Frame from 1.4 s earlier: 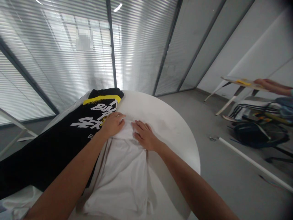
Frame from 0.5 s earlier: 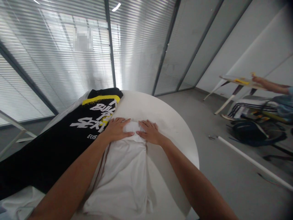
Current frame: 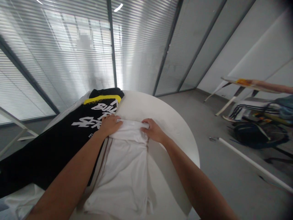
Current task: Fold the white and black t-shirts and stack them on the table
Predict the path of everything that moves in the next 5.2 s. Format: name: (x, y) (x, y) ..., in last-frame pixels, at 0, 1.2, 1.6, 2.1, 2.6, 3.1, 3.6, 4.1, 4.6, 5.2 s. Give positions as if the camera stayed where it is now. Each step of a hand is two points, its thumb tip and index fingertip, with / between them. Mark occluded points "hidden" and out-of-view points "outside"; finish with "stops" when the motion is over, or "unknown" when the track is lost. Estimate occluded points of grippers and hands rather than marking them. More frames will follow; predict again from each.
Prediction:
white t-shirt: (126, 164) (128, 156) (131, 140) (131, 134) (131, 135) (131, 135) (133, 125) (135, 123) stops
left hand: (120, 121)/(120, 119) (123, 121)/(122, 113) (121, 118)/(119, 108) (116, 117)/(120, 115) (125, 121)/(124, 115) (121, 119)/(117, 118) (124, 126)/(127, 116) (128, 130)/(130, 117) (122, 127)/(127, 120) (126, 117)/(127, 116)
right hand: (143, 128)/(142, 123) (148, 125)/(150, 125) (151, 120)/(152, 117) (152, 126)/(147, 124) (141, 130)/(142, 120) (143, 126)/(147, 119) (145, 131)/(145, 115) (150, 127)/(146, 118) (141, 131)/(142, 120) (136, 132)/(139, 120)

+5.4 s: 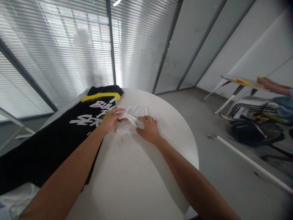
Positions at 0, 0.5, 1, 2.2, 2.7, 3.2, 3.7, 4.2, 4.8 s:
white t-shirt: (131, 120) (131, 119) (132, 120) (131, 121) (131, 121) (132, 123) (130, 123) (129, 125) (130, 126)
left hand: (124, 114)/(125, 111) (121, 114)/(123, 109) (116, 116)/(118, 114) (115, 114)/(119, 110) (114, 115)/(118, 109) (114, 114)/(117, 109) (115, 114)/(118, 108) (110, 124)/(114, 122) (119, 117)/(117, 114)
right hand: (139, 128)/(139, 118) (146, 126)/(144, 120) (148, 126)/(150, 129) (148, 126)/(146, 126) (150, 124)/(149, 121) (150, 135)/(144, 126) (134, 134)/(134, 119) (151, 138)/(137, 131) (141, 124)/(144, 118)

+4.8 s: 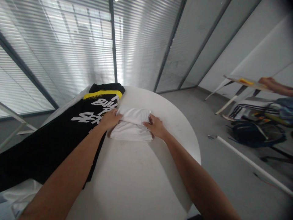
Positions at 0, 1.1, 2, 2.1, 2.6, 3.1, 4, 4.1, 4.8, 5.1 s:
white t-shirt: (132, 124) (136, 128) (136, 127) (137, 125) (138, 123) (137, 125) (137, 122) (136, 121) (137, 115) (136, 114)
left hand: (121, 115)/(119, 113) (123, 112)/(122, 109) (125, 117)/(125, 115) (125, 117)/(125, 113) (122, 115)/(122, 119) (124, 115)/(124, 114) (123, 114)/(119, 119) (122, 113)/(118, 118) (125, 119)/(119, 122) (126, 122)/(121, 121)
right hand: (144, 123)/(146, 117) (147, 121)/(150, 110) (150, 122)/(152, 108) (150, 122)/(152, 108) (155, 121)/(150, 116) (152, 117)/(151, 117) (154, 117)/(156, 124) (155, 117)/(156, 124) (148, 123)/(149, 126) (148, 121)/(149, 122)

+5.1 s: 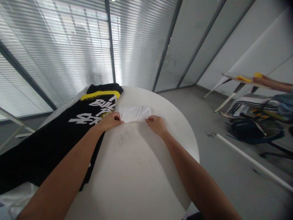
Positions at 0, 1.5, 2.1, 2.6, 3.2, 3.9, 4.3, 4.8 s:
white t-shirt: (134, 114) (132, 120) (134, 124) (134, 125) (134, 125) (135, 124) (134, 123) (135, 115)
left hand: (123, 122)/(119, 122) (118, 111)/(115, 119) (120, 116)/(117, 120) (119, 112)/(117, 119) (115, 112)/(116, 117) (120, 114)/(117, 120) (121, 113)/(115, 122) (120, 115)/(117, 117)
right hand: (146, 120)/(147, 122) (149, 117)/(151, 125) (153, 119)/(156, 124) (151, 114)/(151, 118) (155, 116)/(155, 119) (151, 116)/(156, 123) (151, 117)/(156, 125) (153, 115)/(153, 119)

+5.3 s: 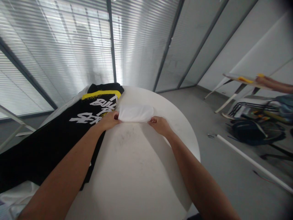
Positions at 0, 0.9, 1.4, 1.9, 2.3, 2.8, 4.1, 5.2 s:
white t-shirt: (136, 114) (135, 113) (136, 114) (136, 114) (140, 116) (146, 113) (175, 115) (175, 115)
left hand: (121, 122)/(120, 119) (118, 120)/(117, 120) (118, 118)/(117, 117) (123, 119)/(123, 109) (120, 118)/(121, 114) (120, 118)/(122, 114) (120, 119)/(122, 114) (117, 118)/(121, 117)
right hand: (149, 122)/(150, 124) (150, 121)/(151, 122) (154, 117)/(154, 112) (149, 120)/(147, 117) (155, 115)/(155, 120) (137, 117)/(135, 110) (146, 116)/(145, 110) (141, 125)/(140, 118)

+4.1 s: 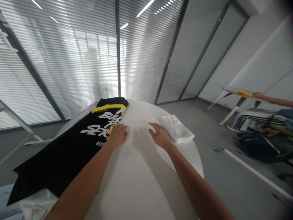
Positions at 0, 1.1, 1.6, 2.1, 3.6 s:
black printed t-shirt: (80, 147) (80, 147) (84, 146) hidden (117, 152)
left hand: (126, 132)/(127, 127) (124, 131)/(127, 130) (81, 132)/(76, 137) unknown
right hand: (150, 130)/(149, 124) (145, 138)/(144, 131) (145, 138)/(144, 131) (145, 138)/(144, 131) (157, 137)/(151, 132)

